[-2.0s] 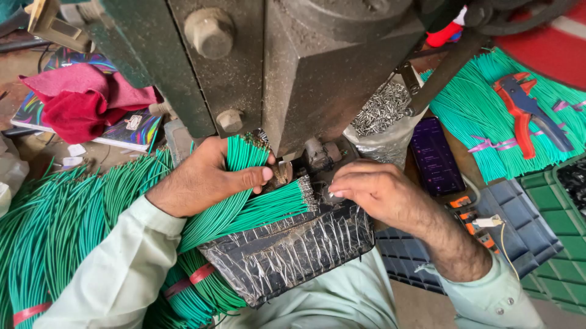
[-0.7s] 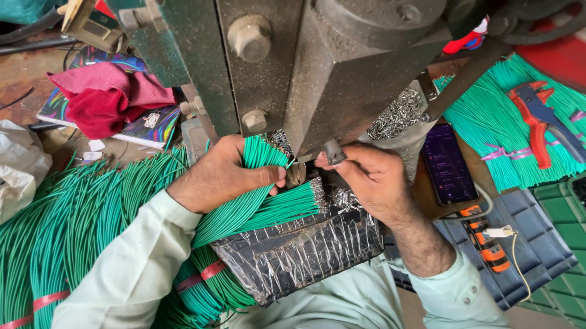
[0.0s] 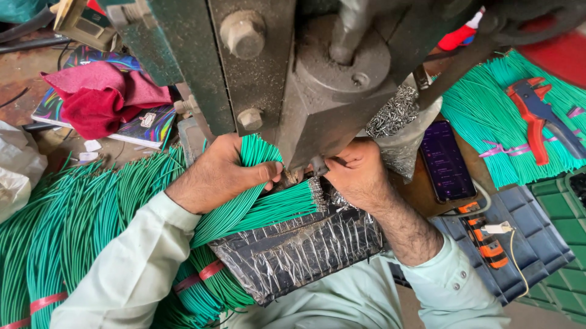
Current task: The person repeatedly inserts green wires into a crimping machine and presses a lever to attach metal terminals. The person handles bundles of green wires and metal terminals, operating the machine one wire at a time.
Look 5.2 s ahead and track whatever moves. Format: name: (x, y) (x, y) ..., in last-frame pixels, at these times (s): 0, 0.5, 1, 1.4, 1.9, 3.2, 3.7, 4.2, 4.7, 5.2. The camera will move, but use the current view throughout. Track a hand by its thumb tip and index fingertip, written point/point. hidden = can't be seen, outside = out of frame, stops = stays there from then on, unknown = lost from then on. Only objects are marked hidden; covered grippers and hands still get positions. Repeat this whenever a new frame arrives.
right hand: (317, 159)/(315, 162) (338, 194)/(343, 183) (325, 164)/(319, 158) (310, 164)/(316, 165) (341, 187)/(337, 177) (327, 176)/(320, 167) (332, 174)/(330, 162) (311, 162)/(317, 162) (329, 176)/(323, 169) (340, 164)/(339, 157)

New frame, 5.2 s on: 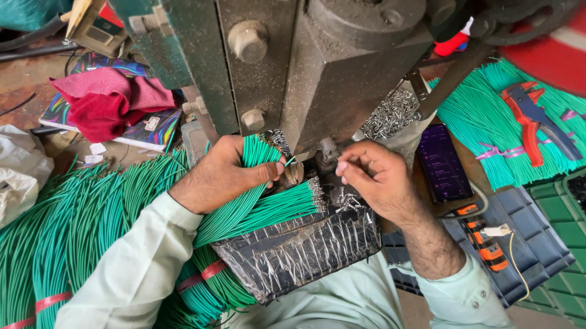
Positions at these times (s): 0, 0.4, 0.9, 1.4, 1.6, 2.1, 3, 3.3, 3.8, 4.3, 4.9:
single green wire: (287, 164) (287, 166) (273, 191) hidden hidden hidden hidden hidden hidden hidden hidden
right hand: (341, 166)/(339, 159) (310, 163)/(316, 165) (322, 178)/(316, 170) (339, 175)/(339, 168) (324, 166)/(319, 161) (315, 160)/(313, 161) (331, 162)/(323, 156) (309, 163)/(312, 164) (325, 180)/(318, 173) (331, 164)/(325, 159) (313, 159)/(312, 164)

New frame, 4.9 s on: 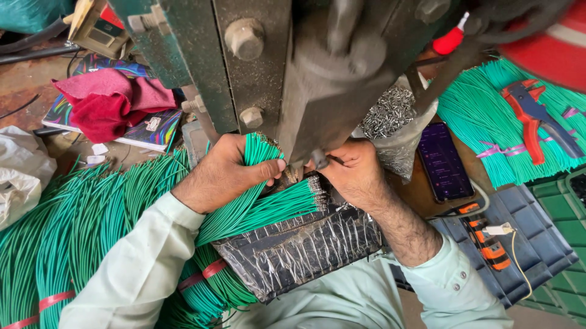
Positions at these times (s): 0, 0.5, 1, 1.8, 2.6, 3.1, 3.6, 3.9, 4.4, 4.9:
single green wire: hidden hidden hidden hidden (287, 165) (277, 174) hidden hidden hidden hidden
right hand: (312, 158)/(311, 162) (344, 210)/(339, 203) (320, 163)/(317, 153) (347, 195)/(340, 185) (309, 163)/(315, 164) (316, 173)/(312, 169) (343, 166)/(338, 164) (313, 163)/(313, 161) (314, 170)/(310, 163) (350, 179)/(347, 174)

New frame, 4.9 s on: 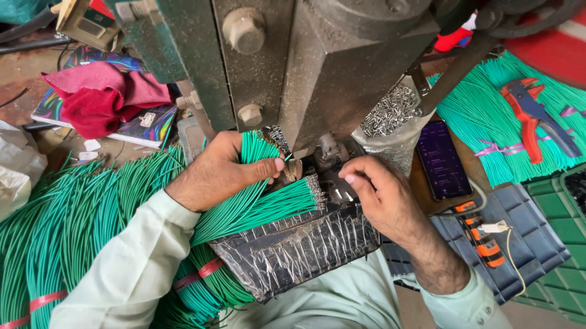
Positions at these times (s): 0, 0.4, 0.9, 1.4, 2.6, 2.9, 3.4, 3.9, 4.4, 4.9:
right hand: (349, 177)/(347, 171) (312, 159)/(311, 156) (311, 168)/(308, 159) (342, 184)/(340, 178) (362, 205)/(357, 197) (335, 163)/(329, 159) (319, 152)/(317, 155) (309, 157)/(311, 157) (340, 193)/(339, 186) (310, 161)/(312, 160)

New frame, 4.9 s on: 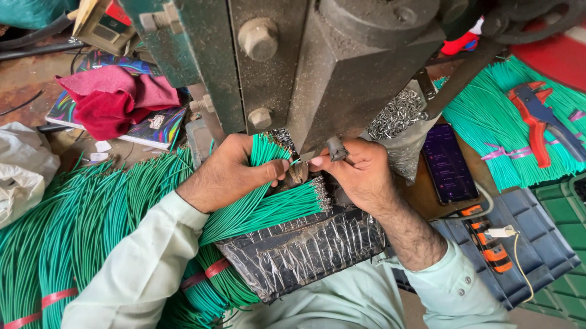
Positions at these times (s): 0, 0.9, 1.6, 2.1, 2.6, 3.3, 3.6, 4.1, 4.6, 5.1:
left hand: (285, 167)/(282, 176) (291, 172)/(290, 177) (286, 168)/(281, 177) (288, 172)/(287, 170) (285, 170)/(287, 174) (286, 173)/(285, 178) (285, 172)/(284, 176) (285, 170)/(282, 175) (287, 168)/(285, 175) (287, 179)/(289, 175)
right hand: (317, 163)/(319, 162) (374, 221)/(368, 212) (314, 163)/(319, 163) (354, 141)/(351, 133) (397, 113)/(397, 107) (372, 175)/(364, 168) (348, 162)/(344, 155) (319, 162)/(321, 161) (320, 169)/(318, 167) (366, 192)/(368, 185)

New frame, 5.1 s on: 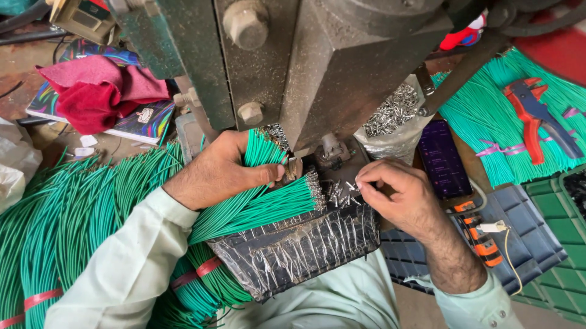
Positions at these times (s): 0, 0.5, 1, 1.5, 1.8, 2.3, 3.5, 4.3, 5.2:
single green wire: hidden hidden (285, 160) (275, 175) (269, 184) hidden hidden hidden hidden
left hand: (281, 175)/(282, 170) (284, 171)/(284, 169) (278, 165)/(272, 172) (278, 165)/(272, 177) (281, 167)/(277, 173) (282, 167)/(281, 172) (280, 165)/(276, 175) (281, 170)/(284, 169) (278, 164)/(277, 168)
right hand: (361, 187)/(362, 180) (360, 191)/(361, 185) (315, 159)/(314, 156) (315, 157)/(315, 157) (320, 173)/(315, 164) (335, 178)/(339, 174) (310, 160)/(317, 160) (335, 183)/(342, 179) (307, 159)/(310, 160)

